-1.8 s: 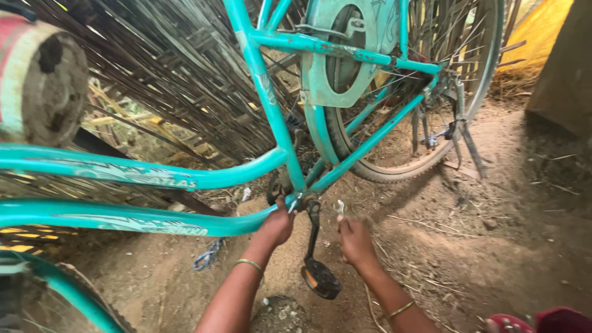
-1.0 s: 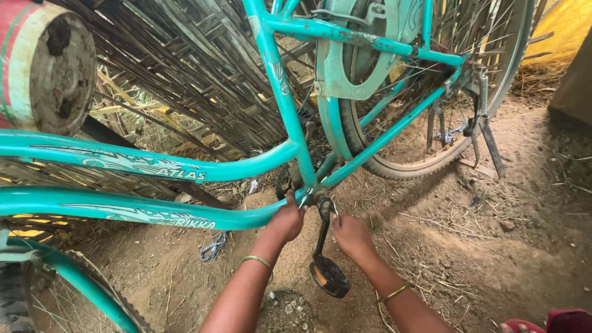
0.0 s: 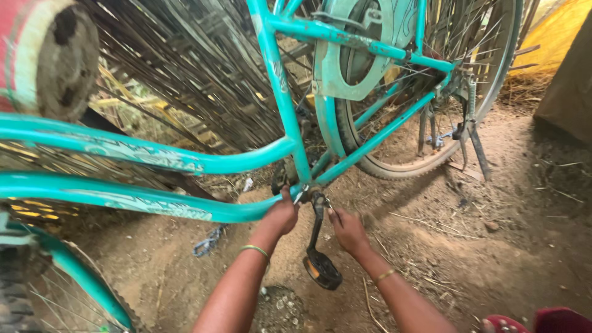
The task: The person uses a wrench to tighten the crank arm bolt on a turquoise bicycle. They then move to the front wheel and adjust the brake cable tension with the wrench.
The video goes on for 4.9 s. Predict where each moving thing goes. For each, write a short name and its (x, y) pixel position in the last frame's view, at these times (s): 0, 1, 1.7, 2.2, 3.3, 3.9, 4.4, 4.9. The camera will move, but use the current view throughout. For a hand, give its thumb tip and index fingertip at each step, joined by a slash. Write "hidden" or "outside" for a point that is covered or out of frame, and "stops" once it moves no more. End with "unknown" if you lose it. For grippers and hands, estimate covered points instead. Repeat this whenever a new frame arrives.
small silver open-end wrench: (333, 212) (335, 215) (342, 226) (340, 215) (331, 214) (325, 217) stops
black crank arm with pedal: (313, 243) (313, 243) (313, 243) (313, 243) (313, 243) (290, 239) (287, 233) (286, 236)
left hand: (298, 203)/(283, 186) (299, 203)/(282, 187) (301, 207)/(284, 190) (301, 205)/(284, 188) (298, 204)/(283, 188) (297, 204)/(280, 188) (297, 198)/(289, 193) (299, 209)/(296, 210)
right hand: (330, 211)/(332, 218) (337, 216)/(339, 223) (337, 226)/(339, 230) (337, 218)/(334, 230) (328, 212)/(329, 220) (322, 214)/(321, 226) stops

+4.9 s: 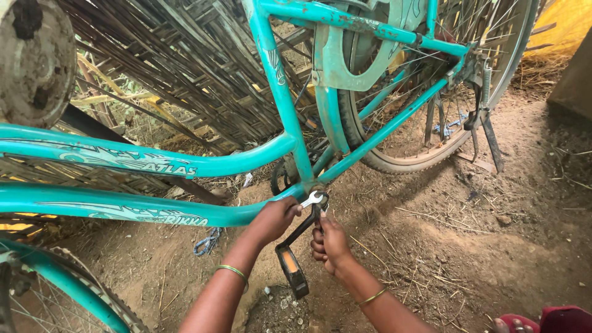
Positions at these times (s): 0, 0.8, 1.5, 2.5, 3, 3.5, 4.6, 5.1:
larger silver open-end wrench: (306, 203) (303, 206) (308, 198) (287, 142) (361, 192) (348, 194) (308, 204) (287, 199)
small silver open-end wrench: (323, 215) (323, 218) (381, 188) (362, 197) (389, 188) (378, 194) (360, 204) (361, 202)
left hand: (300, 208)/(296, 209) (296, 214)/(293, 213) (302, 215)/(304, 220) (288, 136)/(297, 137) (346, 226)/(358, 213) (339, 200)/(338, 192) (305, 207)/(301, 213) (316, 205)/(309, 207)
right hand: (323, 215)/(322, 225) (323, 217)/(319, 227) (379, 190)/(375, 203) (362, 201)/(357, 217) (379, 189)/(365, 192) (364, 203)/(361, 200) (361, 204)/(346, 211) (361, 205)/(348, 212)

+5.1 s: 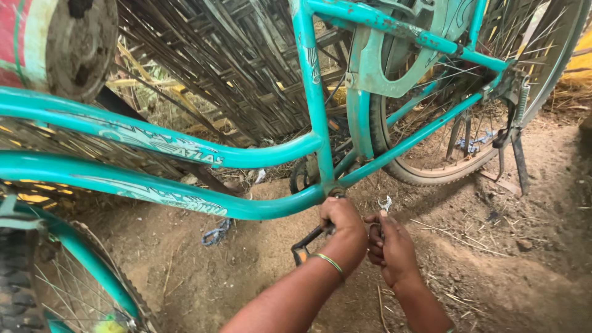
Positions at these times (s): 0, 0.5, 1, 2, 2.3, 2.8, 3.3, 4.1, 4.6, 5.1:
larger silver open-end wrench: (306, 200) (287, 193) (313, 205) (325, 209) (332, 209) (330, 209) (329, 208) (328, 206) (326, 209) (327, 213)
small silver open-end wrench: (384, 212) (396, 207) (366, 220) (344, 220) (342, 221) (344, 219) (345, 218) (369, 221) (345, 223) (342, 220)
left hand: (334, 209)/(327, 211) (284, 198)/(281, 209) (313, 208)/(305, 210) (329, 214)/(323, 216) (331, 211)/(321, 219) (340, 234)/(331, 219) (330, 213)/(317, 221) (327, 208)/(315, 217) (324, 214)/(318, 217) (327, 214)/(318, 220)
right hand: (384, 215)/(370, 221) (396, 207)/(379, 214) (367, 222)/(350, 236) (346, 220)/(340, 235) (343, 219)/(336, 233) (332, 223)/(323, 230) (347, 222)/(341, 234) (369, 223)/(362, 237) (344, 225)/(338, 240) (342, 220)/(335, 236)

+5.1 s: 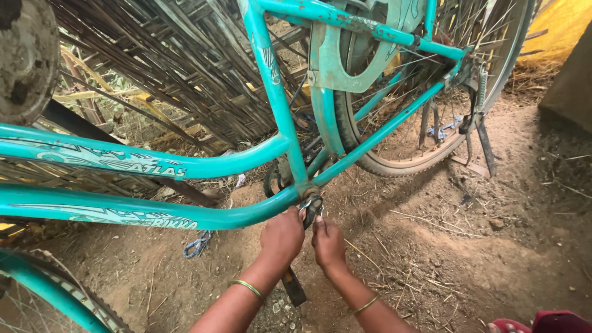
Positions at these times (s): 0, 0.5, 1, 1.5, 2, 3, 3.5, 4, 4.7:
larger silver open-end wrench: (302, 212) (303, 210) (303, 207) (295, 203) (302, 207) (245, 85) (268, 113) outside outside
small silver open-end wrench: (319, 216) (321, 216) (323, 215) (325, 210) (352, 211) (399, 179) (387, 176) (240, 280) outside
black crank arm with pedal: (289, 275) (289, 275) (302, 269) (308, 255) (306, 254) (236, 291) stops
left hand: (302, 212)/(294, 220) (302, 216)/(292, 216) (297, 219)/(297, 223) (296, 212)/(293, 214) (317, 230)/(301, 226) (255, 85)/(255, 95) (273, 133)/(270, 130) outside outside
right hand: (319, 217)/(314, 233) (309, 228)/(307, 227) (323, 217)/(319, 232) (327, 213)/(324, 227) (354, 215)/(346, 229) (403, 180)/(396, 196) (393, 174)/(380, 194) (245, 281)/(241, 305) outside

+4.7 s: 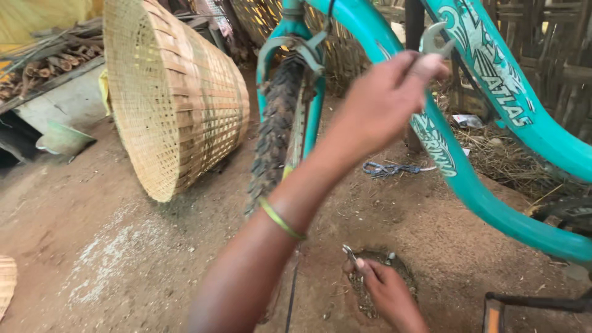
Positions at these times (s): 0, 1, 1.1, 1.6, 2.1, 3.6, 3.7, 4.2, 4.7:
larger silver open-end wrench: (429, 51) (233, 145) (236, 139) (245, 121) (218, 141) (237, 141) (238, 141) (243, 144) (243, 146)
small silver open-end wrench: (354, 260) (321, 251) (322, 252) (287, 128) (302, 128) (290, 144) (288, 142) (289, 146) (284, 139)
bicycle front wheel with knobby tire: (276, 153) (253, 220) (260, 217) (273, 198) (256, 223) (254, 207) stops
left hand: (437, 59)/(436, 76) (227, 155)/(229, 160) (232, 147)/(232, 152) (245, 125)/(246, 125) (219, 144)/(217, 140) (235, 146)/(233, 148) (237, 147)/(234, 149) (245, 151)/(241, 149) (243, 153)/(242, 140)
right hand: (360, 262)/(350, 269) (320, 258)/(315, 263) (322, 258)/(316, 262) (292, 136)/(292, 134) (305, 132)/(305, 125) (293, 154)/(297, 153) (295, 158)/(296, 154) (290, 169)/(291, 158) (292, 179)/(286, 139)

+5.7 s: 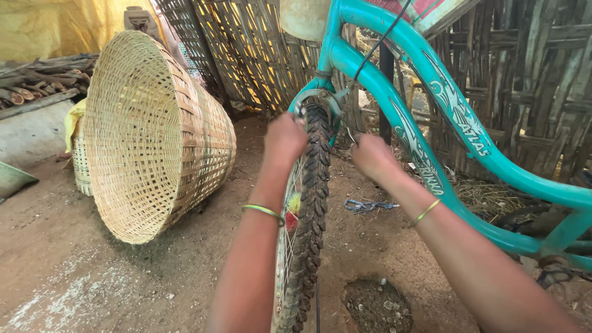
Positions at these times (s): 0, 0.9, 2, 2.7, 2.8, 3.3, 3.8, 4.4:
larger silver open-end wrench: (298, 114) (306, 128) (300, 125) stops
small silver open-end wrench: (352, 137) (342, 145) (355, 141) (339, 145) (339, 144) (370, 144) (366, 150) (349, 146)
bicycle front wheel with knobby tire: (303, 215) (316, 212) (308, 215) (310, 213) (310, 211) (311, 217) (310, 222) (310, 217)
left hand: (301, 117)/(293, 118) (330, 142)/(310, 146) (325, 140)/(304, 144) stops
right hand: (353, 143)/(356, 146) (344, 170)/(345, 154) (353, 149)/(362, 155) (343, 166)/(344, 149) (341, 163)/(343, 154) (366, 146)/(359, 148) (365, 149)/(371, 135) (345, 157)/(347, 146)

